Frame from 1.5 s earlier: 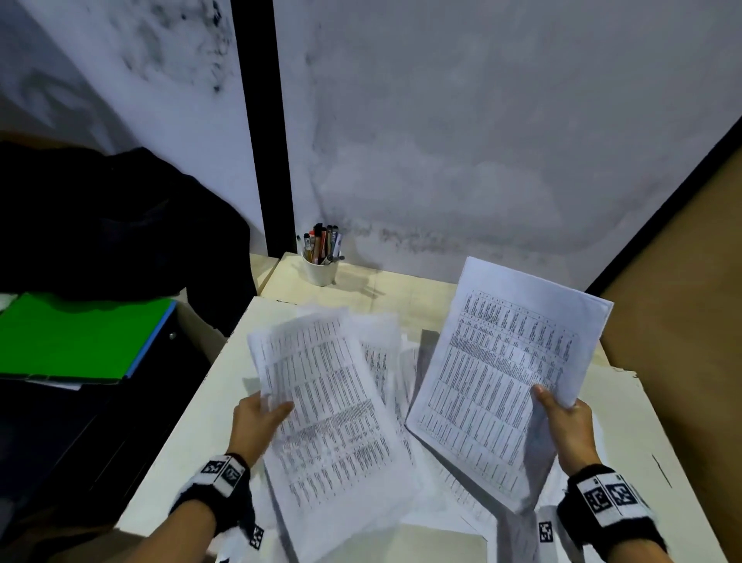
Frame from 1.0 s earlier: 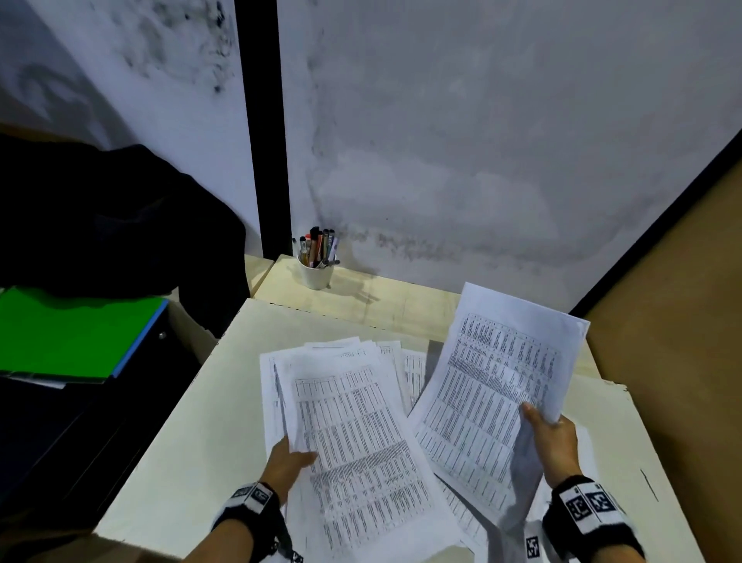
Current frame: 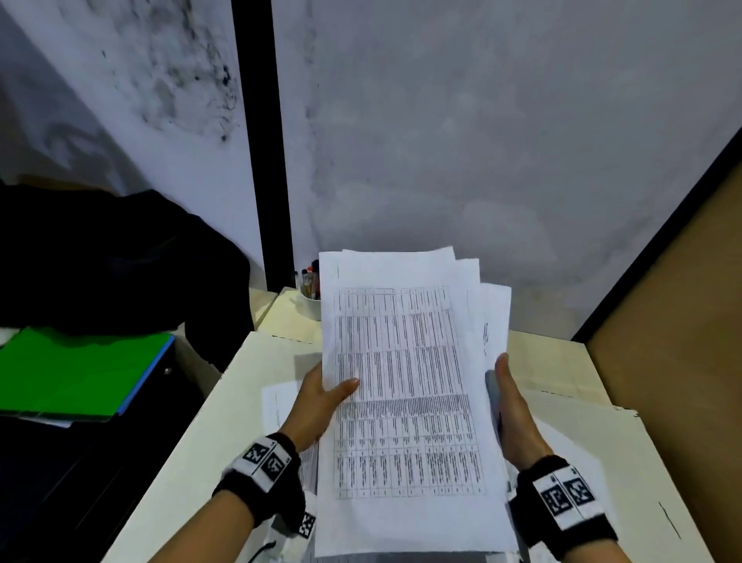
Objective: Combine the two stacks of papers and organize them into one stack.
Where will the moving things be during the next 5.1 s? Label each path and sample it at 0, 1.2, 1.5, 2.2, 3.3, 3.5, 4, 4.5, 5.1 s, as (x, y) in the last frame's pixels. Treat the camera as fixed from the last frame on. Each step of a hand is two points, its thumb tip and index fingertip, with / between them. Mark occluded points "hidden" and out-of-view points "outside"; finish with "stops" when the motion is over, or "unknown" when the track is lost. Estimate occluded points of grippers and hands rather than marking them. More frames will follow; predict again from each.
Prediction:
stack of printed papers: (415, 400) (409, 421) (412, 425) (413, 423) (397, 369) (404, 368) (378, 370) (367, 375) (391, 390)
bunch of printed sheets: (556, 464) (556, 464) (556, 464) (556, 464) (556, 464) (542, 464) (548, 482) (546, 499) (542, 506)
left hand: (359, 373)/(350, 351) (363, 335)/(375, 336) (365, 341)/(380, 345) (388, 409)/(376, 383) (357, 379)/(350, 396) (364, 378)/(349, 398) (335, 385)/(340, 396) (321, 390)/(325, 402) (345, 404)/(345, 419)
right hand: (484, 354)/(458, 359) (478, 345)/(468, 348) (482, 350)/(465, 357) (454, 392)/(448, 389) (547, 502)/(586, 512) (516, 498)/(582, 529) (535, 503)/(617, 541) (551, 520)/outside (546, 523)/(618, 539)

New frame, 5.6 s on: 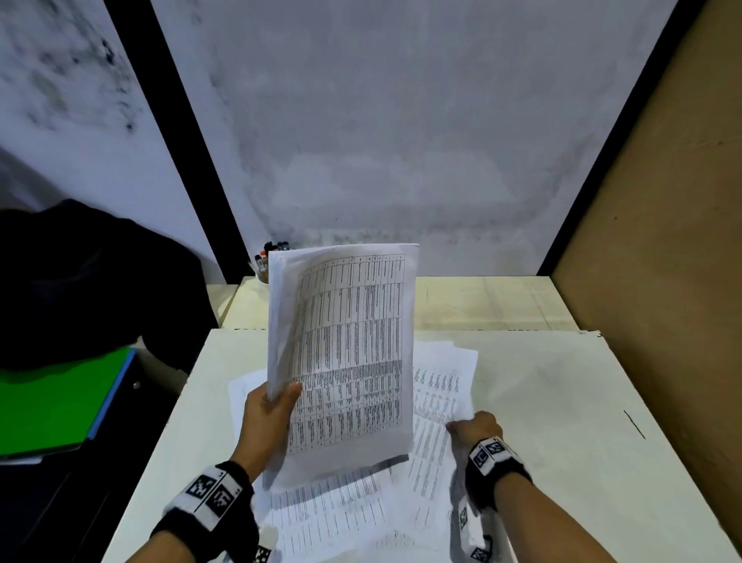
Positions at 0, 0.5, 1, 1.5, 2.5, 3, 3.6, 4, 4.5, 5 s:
stack of printed papers: (343, 360) (311, 364) (323, 345) (391, 336) (391, 380) (388, 376) (392, 367) (459, 380) (477, 387) (461, 377)
bunch of printed sheets: (438, 430) (437, 366) (396, 344) hidden hidden hidden hidden hidden hidden hidden
bunch of printed sheets: (325, 499) (325, 499) (325, 499) (325, 499) (325, 499) (325, 499) (325, 499) (325, 499) (299, 452) (279, 445)
left hand: (298, 381)/(294, 400) (271, 384)/(277, 391) (328, 372)/(339, 382) (338, 361)/(341, 349) (330, 353)/(347, 332) (332, 321)/(346, 304) (350, 384)/(346, 381) (316, 465)/(282, 449) (295, 471)/(252, 482) (250, 440)/(263, 442)
right hand: (450, 426)/(467, 429) (490, 358)/(488, 344) (461, 326)/(455, 316) (447, 329)/(449, 305) (434, 327)/(440, 314) (455, 299)/(437, 312) (429, 361)/(430, 359) (493, 369)/(494, 367) (520, 381)/(519, 385) (501, 367)/(502, 374)

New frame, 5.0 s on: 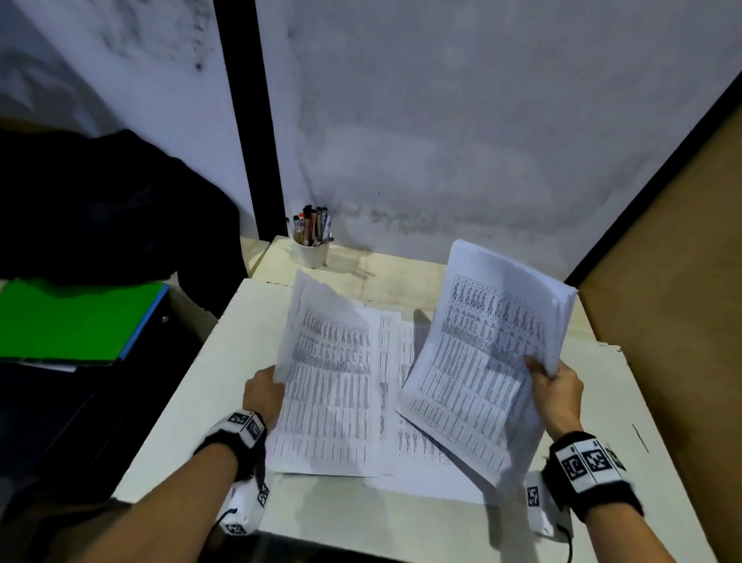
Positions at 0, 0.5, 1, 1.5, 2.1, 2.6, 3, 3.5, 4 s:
stack of printed papers: (487, 360) (501, 357) (432, 346) (416, 304) (422, 324) (415, 336) (408, 379) (413, 318) (410, 338)
bunch of printed sheets: (330, 381) (331, 253) hidden hidden hidden hidden hidden hidden hidden
left hand: (278, 383)/(290, 386) (271, 295)/(277, 293) (376, 326)/(370, 318) (367, 318)/(367, 307) (383, 293)/(381, 280) (378, 249)/(389, 243) (368, 291)/(375, 281) (380, 290)/(369, 289) (371, 341)/(371, 330)
right hand: (529, 357)/(528, 364) (540, 347)/(538, 357) (505, 312)/(504, 330) (458, 323)/(465, 309) (472, 302)/(463, 288) (476, 261)/(470, 266) (449, 330)/(446, 325) (473, 269)/(487, 255) (440, 346)/(437, 346)

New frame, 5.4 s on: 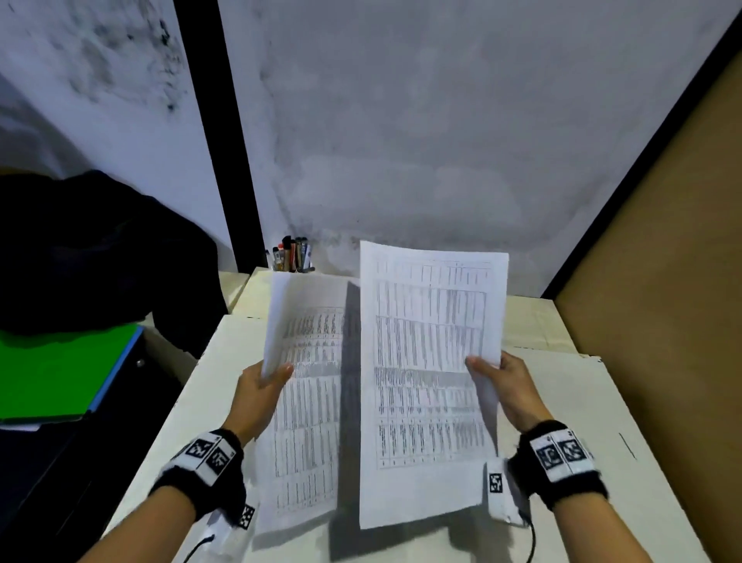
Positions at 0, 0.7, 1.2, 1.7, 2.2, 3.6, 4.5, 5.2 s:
stack of printed papers: (308, 395) (406, 349) (402, 350) (394, 359) (404, 345) (393, 399) (421, 372) (427, 382)
left hand: (292, 364)/(284, 381) (366, 346)/(370, 335) (361, 308)/(370, 297) (360, 315)/(370, 316) (355, 361)/(346, 363) (311, 393)/(314, 392) (369, 343)/(381, 338) (385, 381)/(379, 378)
right hand: (468, 358)/(464, 352) (433, 352)/(437, 340) (467, 294)/(442, 312) (426, 320)/(442, 278) (424, 291)/(428, 292) (459, 390)/(461, 391) (500, 313)/(512, 312) (467, 377)/(470, 368)

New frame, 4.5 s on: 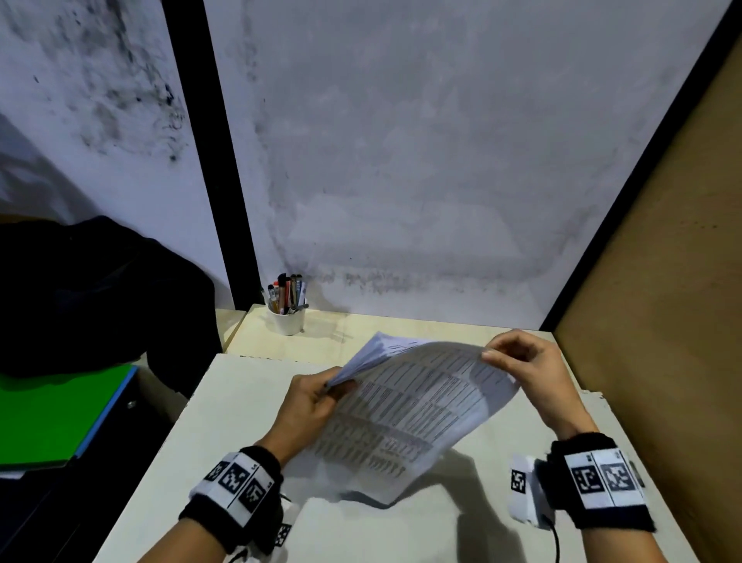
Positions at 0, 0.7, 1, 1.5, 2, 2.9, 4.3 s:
stack of printed papers: (400, 416) (411, 425) (422, 423) (478, 376) (568, 383) (539, 370) (534, 467)
left hand: (348, 385)/(361, 380) (367, 425)/(362, 421) (371, 421)/(359, 441) (424, 368)/(421, 370) (411, 399)/(407, 386) (474, 384)/(470, 363) (488, 448)/(473, 430)
right hand: (479, 353)/(490, 352) (453, 419)/(455, 410) (455, 439)/(454, 432) (511, 431)/(504, 432) (593, 436)/(587, 438) (565, 426)/(566, 410) (574, 468)/(589, 467)

